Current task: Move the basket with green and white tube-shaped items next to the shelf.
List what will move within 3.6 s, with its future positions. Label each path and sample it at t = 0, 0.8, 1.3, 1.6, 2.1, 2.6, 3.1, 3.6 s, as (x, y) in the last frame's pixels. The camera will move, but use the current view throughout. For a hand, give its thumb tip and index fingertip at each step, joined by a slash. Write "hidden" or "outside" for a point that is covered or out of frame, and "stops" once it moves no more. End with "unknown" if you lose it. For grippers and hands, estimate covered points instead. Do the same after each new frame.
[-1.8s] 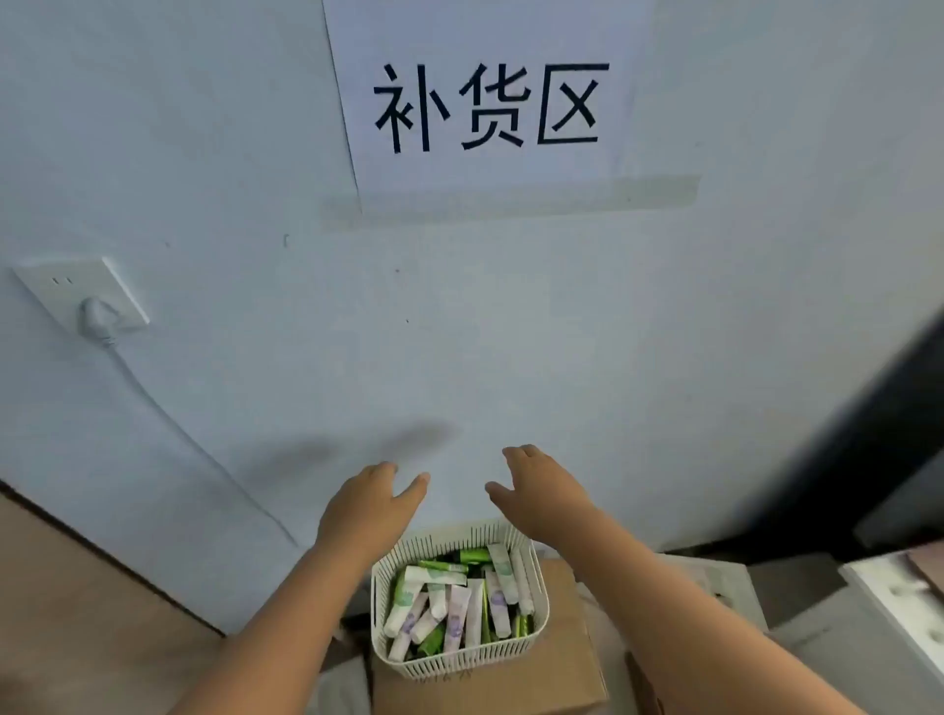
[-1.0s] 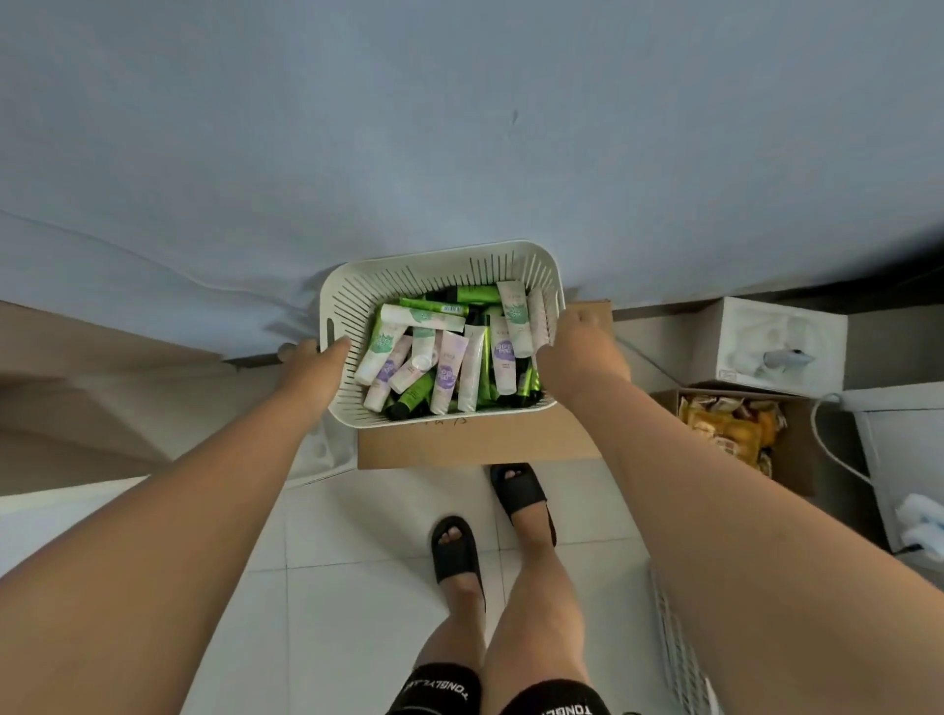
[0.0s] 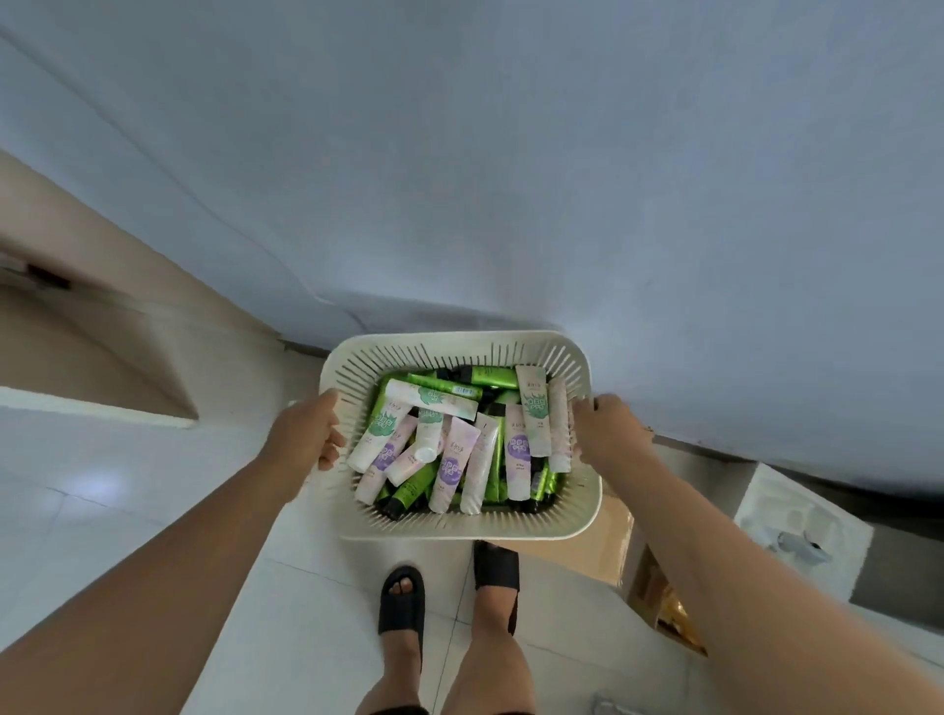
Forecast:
white slotted plastic basket of tubes: (460, 435) outside outside outside outside outside hidden hidden
left hand: (331, 394)/(336, 426) outside outside unknown
right hand: (577, 409)/(574, 430) outside outside outside outside outside unknown

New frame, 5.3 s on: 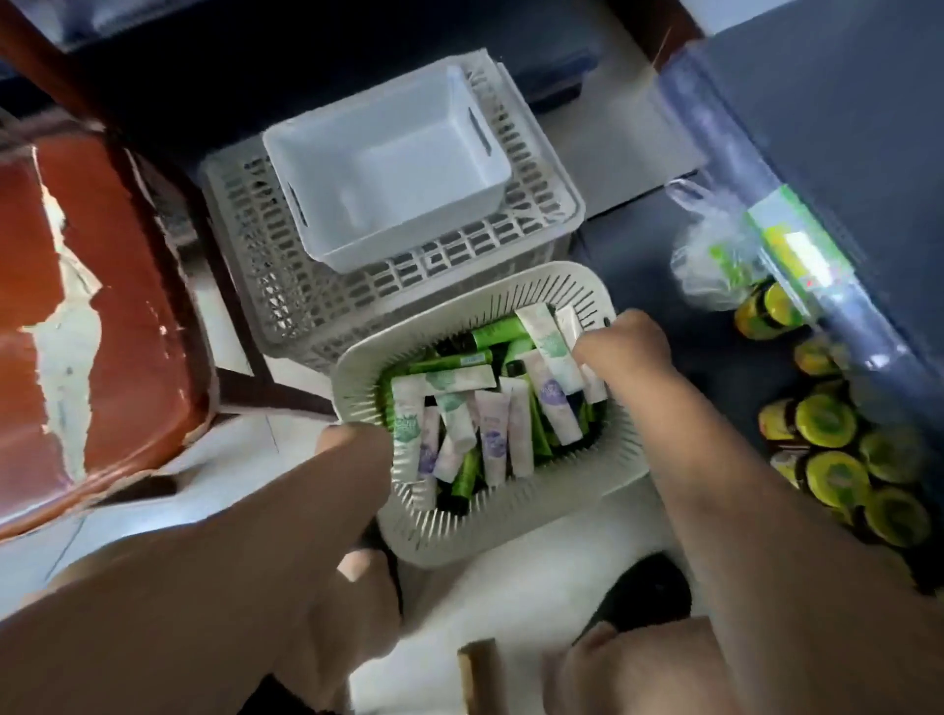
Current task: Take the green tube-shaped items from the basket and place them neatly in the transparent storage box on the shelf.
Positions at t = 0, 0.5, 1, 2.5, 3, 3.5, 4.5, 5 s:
white slotted plastic basket of tubes: (491, 413) (518, 395) (503, 392) stops
green tube with black cap: (450, 363) (450, 363) (450, 363) (490, 370) (475, 352) (521, 331) outside outside
green tube with black cap: hidden hidden hidden hidden (561, 334) (577, 299) outside hidden
right hand: (588, 348)/(594, 341) (580, 347)/(617, 317) (574, 336)/(596, 300) (560, 410)/(567, 396) (574, 358)/(573, 357) (567, 353)/(587, 319) outside unknown

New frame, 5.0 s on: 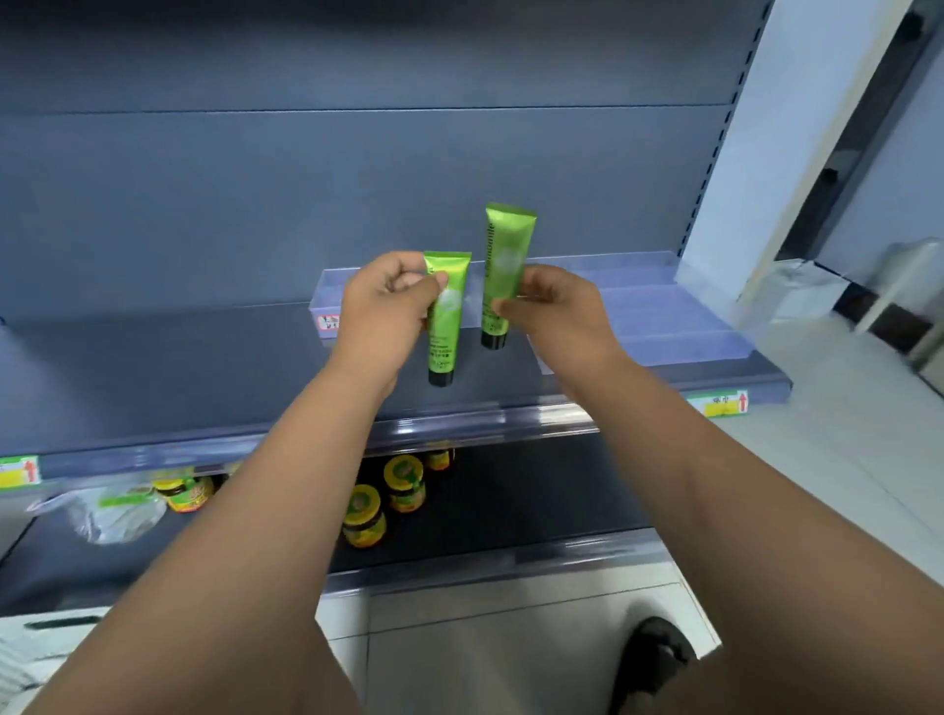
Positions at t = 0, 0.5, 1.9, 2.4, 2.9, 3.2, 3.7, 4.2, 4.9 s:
green tube with black cap: (444, 315) (544, 280) (532, 236) (528, 243) (527, 242) (535, 243) stops
green tube with black cap: (503, 274) (640, 272) (578, 224) (579, 235) stops
left hand: (442, 281)/(439, 276) (534, 245)/(531, 238) (523, 225)/(527, 211) (515, 232)/(518, 217) (520, 251)/(516, 244) (525, 251)/(510, 253) (524, 250)/(511, 253) (520, 252)/(517, 238) (527, 246)/(518, 239)
right hand: (497, 310)/(495, 289) (611, 302)/(615, 280) (572, 247)/(576, 239) (577, 253)/(578, 247) (573, 254)/(574, 245) (577, 254)/(580, 246) (578, 253)/(578, 244) (572, 255)/(573, 245) (573, 249)/(578, 229)

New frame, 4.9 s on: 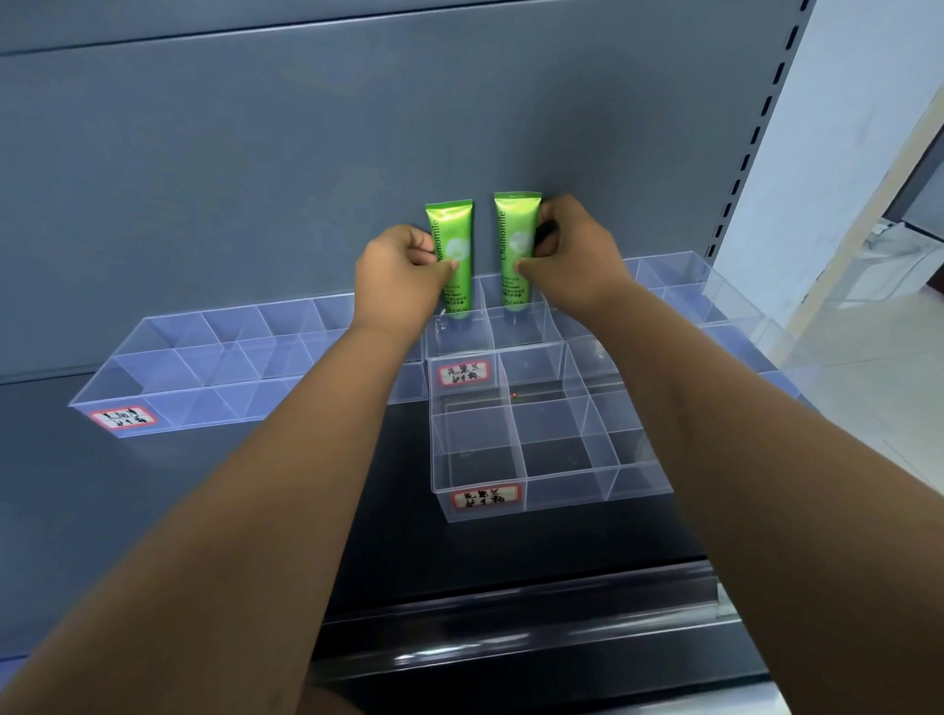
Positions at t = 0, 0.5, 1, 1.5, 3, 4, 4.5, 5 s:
green tube with black cap: (453, 257) (449, 258) (446, 257) (444, 258) (419, 270) stops
left hand: (451, 262)/(433, 252) (447, 262)/(429, 258) (446, 264)/(428, 259) (447, 283)/(431, 270) (90, 387)/(39, 350) outside outside outside
right hand: (527, 263)/(535, 227) (523, 261)/(539, 237) (505, 264)/(532, 265) (509, 264)/(533, 260) (192, 351)/(264, 295) outside outside outside

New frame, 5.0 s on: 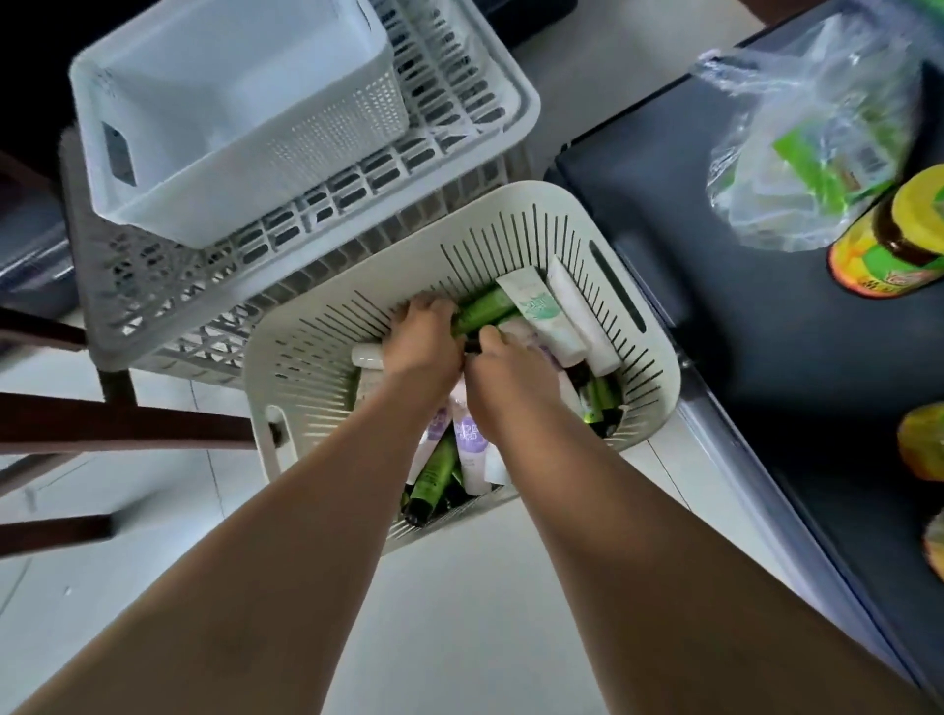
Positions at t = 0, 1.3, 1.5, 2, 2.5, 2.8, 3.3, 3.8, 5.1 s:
green tube with black cap: hidden (450, 297) (387, 266) hidden hidden hidden hidden hidden hidden
green tube with black cap: hidden (507, 292) (483, 282) hidden hidden hidden hidden hidden hidden
left hand: (459, 339)/(451, 314) (428, 361)/(422, 350) (381, 356)/(379, 355) unknown
right hand: (489, 387)/(478, 368) (484, 333)/(495, 318) (476, 328)/(473, 318) unknown

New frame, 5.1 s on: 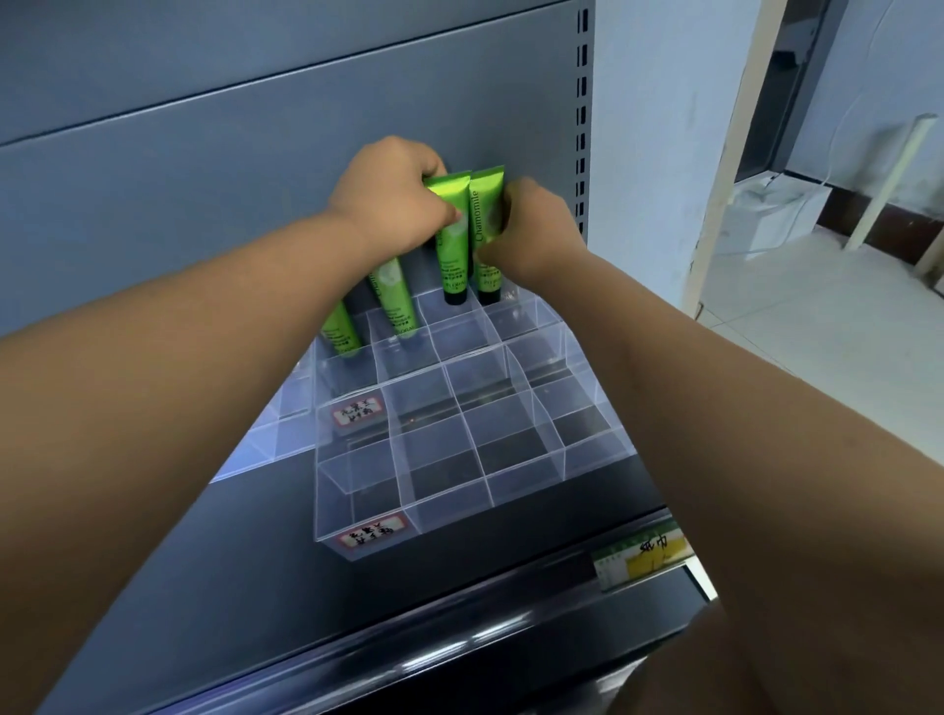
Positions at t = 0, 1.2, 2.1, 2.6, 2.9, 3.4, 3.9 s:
green tube with black cap: (451, 237) (437, 270) (435, 272) (427, 268) (427, 268) hidden hidden
left hand: (461, 212)/(447, 197) (402, 217)/(429, 216) (401, 213)/(417, 221) (402, 211)/(381, 216) (195, 325)/(133, 274) unknown
right hand: (486, 247)/(503, 214) (501, 270)/(511, 237) (487, 270)/(509, 234) (477, 280)/(511, 254) (248, 358)/(305, 277) unknown

